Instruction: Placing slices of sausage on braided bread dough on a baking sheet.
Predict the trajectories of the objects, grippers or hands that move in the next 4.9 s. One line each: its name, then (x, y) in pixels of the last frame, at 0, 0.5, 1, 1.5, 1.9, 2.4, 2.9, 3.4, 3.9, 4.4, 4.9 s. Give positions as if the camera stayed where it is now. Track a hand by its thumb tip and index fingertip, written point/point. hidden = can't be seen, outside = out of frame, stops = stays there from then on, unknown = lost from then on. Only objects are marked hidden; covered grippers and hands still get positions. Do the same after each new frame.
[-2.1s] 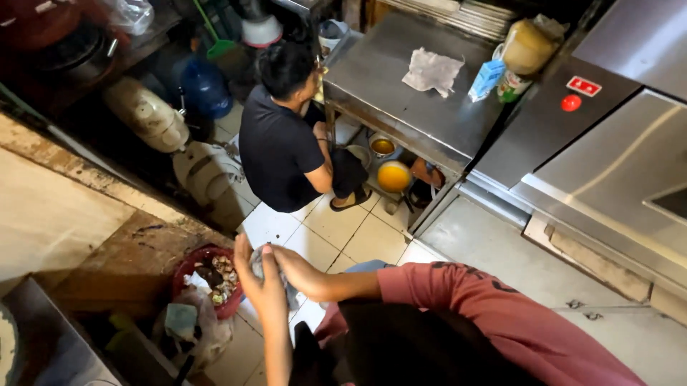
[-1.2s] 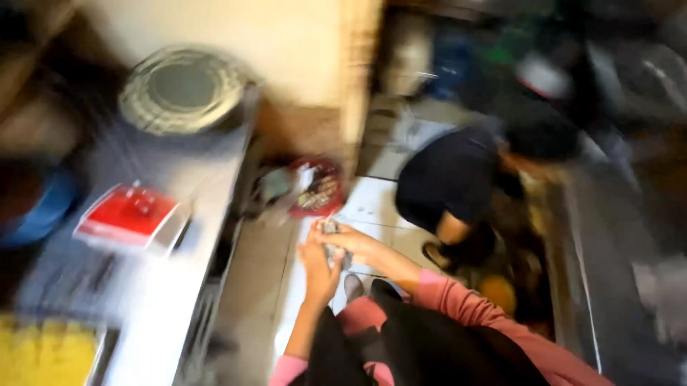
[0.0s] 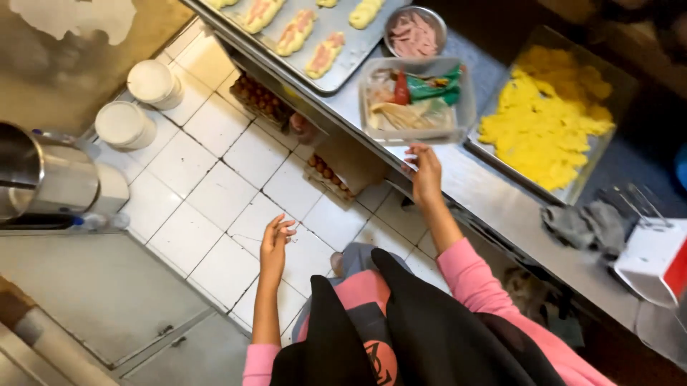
small bunch of sausage slices: hidden hidden hidden hidden (412, 28) outside outside outside outside outside outside
left hand: (284, 227)/(284, 215) (181, 101)/(187, 98) (172, 11)/(181, 14) outside outside outside outside outside outside outside outside
right hand: (420, 148)/(415, 147) (388, 17)/(403, 14) (389, 23)/(410, 23) (402, 29)/(411, 28) (412, 14)/(423, 21) outside outside outside outside outside outside

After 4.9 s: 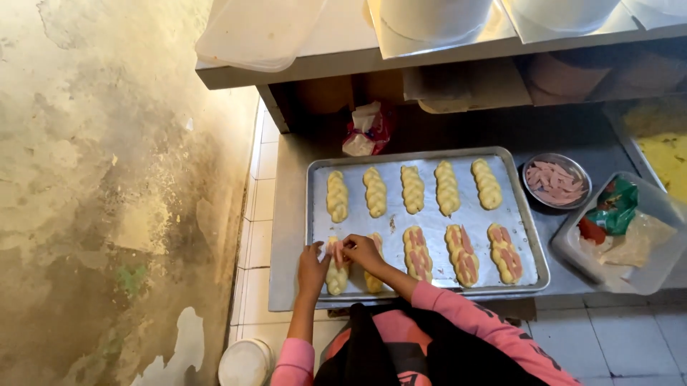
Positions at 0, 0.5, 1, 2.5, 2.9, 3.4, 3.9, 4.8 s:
small bunch of sausage slices: hidden hidden hidden hidden hidden hidden (555, 188) (444, 264)
left hand: (330, 255)/(323, 245) (327, 269)/(326, 262) (328, 277)/(328, 267) (374, 276)/(368, 265) (462, 284)/(464, 272) (474, 304)/(471, 293) (457, 297)/(456, 290) (442, 266)/(436, 263)
right hand: (341, 248)/(342, 247) (350, 259)/(347, 256) (445, 236)/(440, 235) (545, 184)/(553, 181) (588, 172)/(590, 172) (554, 185)/(561, 182) (560, 183)/(566, 181) (448, 260)/(448, 266)

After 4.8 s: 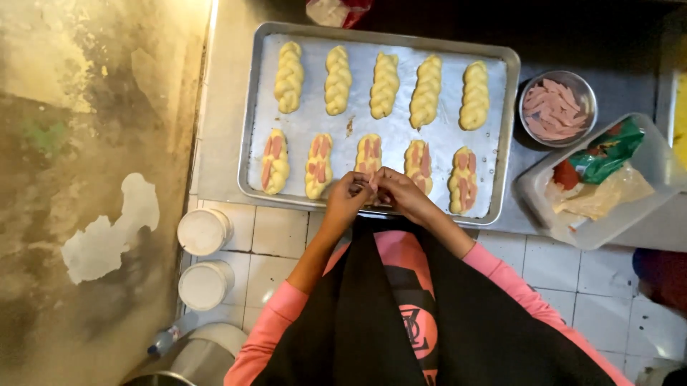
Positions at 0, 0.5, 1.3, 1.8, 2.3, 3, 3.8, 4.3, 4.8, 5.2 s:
small bunch of sausage slices: (372, 183) (341, 187) (346, 193) (336, 189) (339, 196) (359, 189) (390, 177) (474, 110) (476, 78) (478, 74)
left hand: (371, 186)/(368, 180) (340, 187)/(342, 185) (301, 183)/(299, 180) (325, 189)/(326, 185) (325, 187)/(324, 185) (303, 176)/(304, 167) (308, 180)/(332, 158) (312, 184)/(303, 155) (288, 191)/(272, 163) (288, 190)/(273, 162)
right hand: (376, 180)/(375, 187) (350, 185)/(349, 190) (352, 181)/(352, 186) (334, 178)/(336, 185) (340, 185)/(336, 191) (360, 184)/(359, 189) (392, 172)/(390, 174) (477, 94)/(474, 96) (478, 68)/(478, 67) (478, 69)/(482, 69)

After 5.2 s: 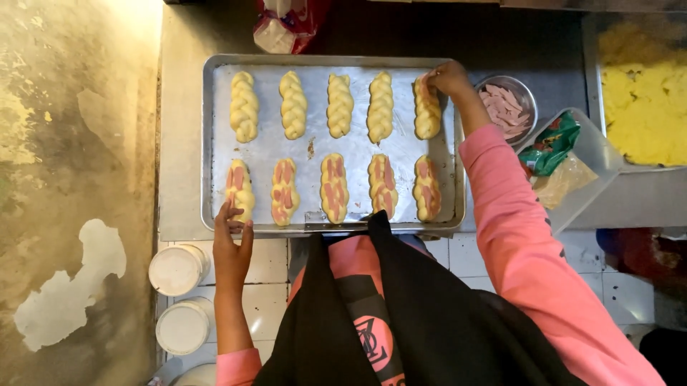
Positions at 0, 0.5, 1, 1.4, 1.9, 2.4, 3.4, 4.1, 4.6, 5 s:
handful of sausage slices: hidden hidden hidden hidden hidden (492, 118) (525, 100) (378, 149) (370, 156) (362, 164)
sausage slice: hidden hidden hidden hidden hidden hidden hidden hidden (415, 131) (438, 120)
left hand: (249, 224)/(228, 198) (253, 221)/(233, 197) (259, 214)/(242, 189) (266, 206)/(251, 182) (276, 201)/(262, 174) (288, 196)/(279, 172) (368, 155)/(368, 133) (368, 133)/(388, 123) (353, 142)/(369, 133) (348, 150)/(366, 143)
right hand: (424, 79)/(428, 79) (422, 82)/(429, 80) (435, 72)/(435, 75) (430, 87)/(430, 83) (431, 85)/(430, 82) (486, 125)/(494, 102) (522, 105)/(522, 96) (385, 146)/(387, 137) (421, 134)/(423, 119) (439, 115)/(435, 107)

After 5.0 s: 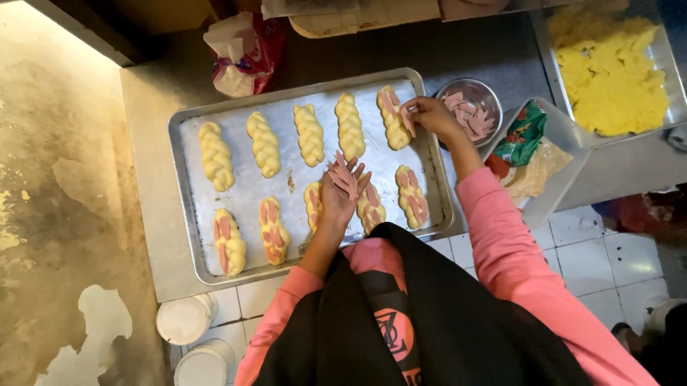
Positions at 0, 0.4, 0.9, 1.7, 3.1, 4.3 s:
handful of sausage slices: (343, 177) (343, 178) (349, 180) (360, 182) (351, 180) (319, 192)
sausage slice: hidden hidden hidden (370, 158) (399, 125) hidden
left hand: (328, 166)/(344, 156) (329, 167)/(344, 157) (335, 168)/(351, 155) (346, 174)/(360, 160) (338, 168)/(351, 155) (301, 184)/(312, 166)
right hand: (409, 116)/(403, 109) (405, 117)/(407, 112) (395, 127)/(398, 122) (375, 166)/(373, 167) (402, 128)/(407, 127) (355, 105)/(357, 107)

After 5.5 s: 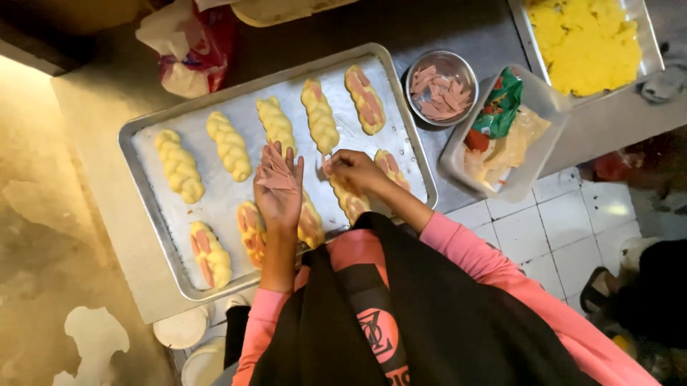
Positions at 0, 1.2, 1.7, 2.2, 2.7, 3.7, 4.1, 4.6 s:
handful of sausage slices: (277, 173) (278, 190) (278, 190) (279, 190) (281, 190) (302, 176) stops
sausage slice: (324, 165) hidden (321, 81) (326, 96) (324, 95) (324, 88) stops
sausage slice: hidden hidden hidden hidden hidden (316, 144) (326, 121) (325, 124)
left hand: (260, 167)/(264, 145) (260, 187)/(266, 166) (260, 186)/(267, 165) (262, 186)/(268, 166) (264, 187)/(269, 166) (286, 170)/(297, 151) stops
right hand: (329, 168)/(330, 168) (305, 107)/(308, 103) (323, 81)/(321, 82) (325, 98)/(324, 97) (327, 101)/(325, 91) (326, 147)/(326, 148) (333, 128)/(328, 123) (331, 129)/(329, 129)

